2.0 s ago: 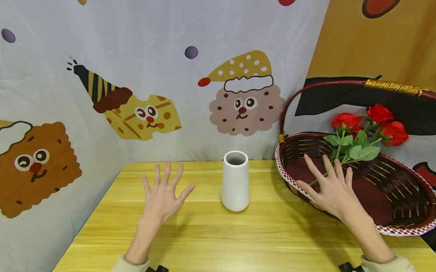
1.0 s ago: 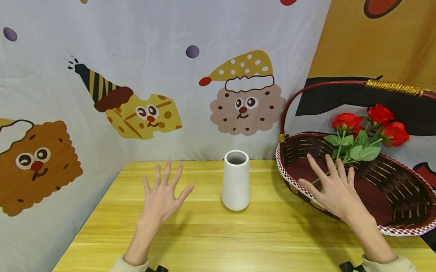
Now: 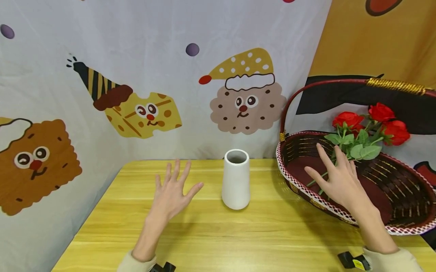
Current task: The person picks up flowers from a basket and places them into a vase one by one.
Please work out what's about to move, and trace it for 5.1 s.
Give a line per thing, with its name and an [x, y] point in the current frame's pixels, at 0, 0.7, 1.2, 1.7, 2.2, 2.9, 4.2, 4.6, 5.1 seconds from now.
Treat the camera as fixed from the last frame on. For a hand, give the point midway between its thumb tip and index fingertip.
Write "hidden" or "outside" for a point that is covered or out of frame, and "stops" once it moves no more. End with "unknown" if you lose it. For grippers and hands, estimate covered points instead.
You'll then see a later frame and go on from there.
left hand: [196, 173] [202, 171] [204, 170] [208, 169] [211, 170] [217, 170] [230, 170] [238, 169] [240, 169]
right hand: [315, 157] [333, 149] [344, 144] [352, 141] [356, 137] [352, 141] [339, 150] [341, 147] [343, 147]

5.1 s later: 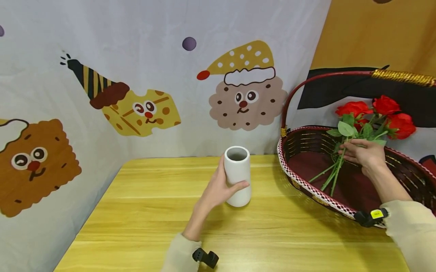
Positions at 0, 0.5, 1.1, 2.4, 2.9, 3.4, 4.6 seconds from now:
red rose with stem: [349, 132] [350, 131] [352, 127] [347, 119] [341, 120] [330, 125] [304, 123]
right hand: [346, 142] [348, 139] [351, 132] [348, 124] [341, 126] [330, 131] [304, 131]

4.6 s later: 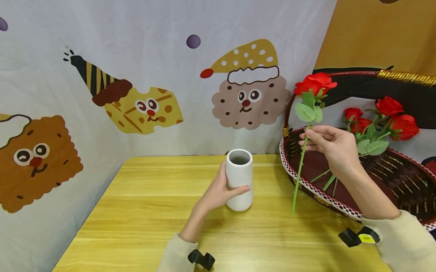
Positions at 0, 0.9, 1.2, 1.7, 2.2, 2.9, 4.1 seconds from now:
red rose with stem: [309, 122] [301, 98] [298, 90] [299, 78] [297, 68] [272, 79] [244, 100]
right hand: [308, 130] [298, 106] [293, 100] [292, 88] [288, 81] [268, 90] [245, 113]

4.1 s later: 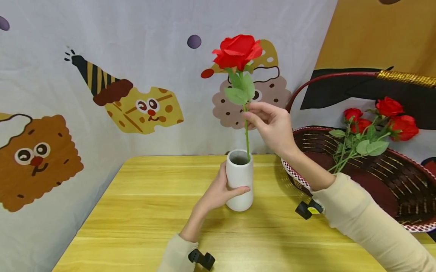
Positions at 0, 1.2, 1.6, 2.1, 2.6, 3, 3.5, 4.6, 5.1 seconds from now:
red rose with stem: [245, 100] [228, 125] [227, 132] [226, 141] [225, 145] stops
right hand: [245, 113] [231, 137] [230, 145] [231, 153] [232, 159] [233, 161] [232, 161] [241, 151] [253, 147]

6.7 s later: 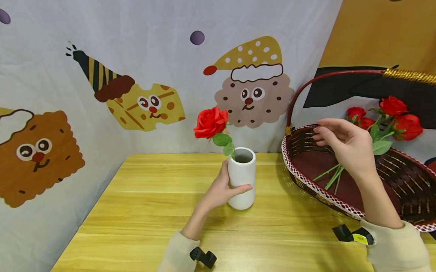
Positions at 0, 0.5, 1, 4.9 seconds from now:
right hand: [320, 128] [338, 127] [357, 129] [360, 150]

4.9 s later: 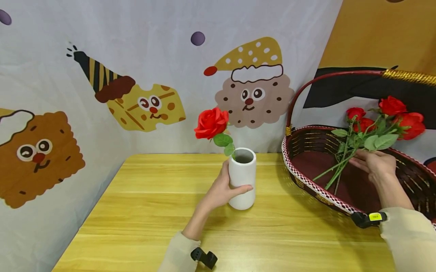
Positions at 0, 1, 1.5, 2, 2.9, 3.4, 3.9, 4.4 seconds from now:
red rose with stem: [375, 141] [375, 135] [372, 133] [363, 132] [344, 135] [338, 137] [325, 137] [316, 135]
right hand: [360, 151] [365, 139] [362, 134] [355, 134] [336, 141] [329, 143] [316, 147] [310, 145]

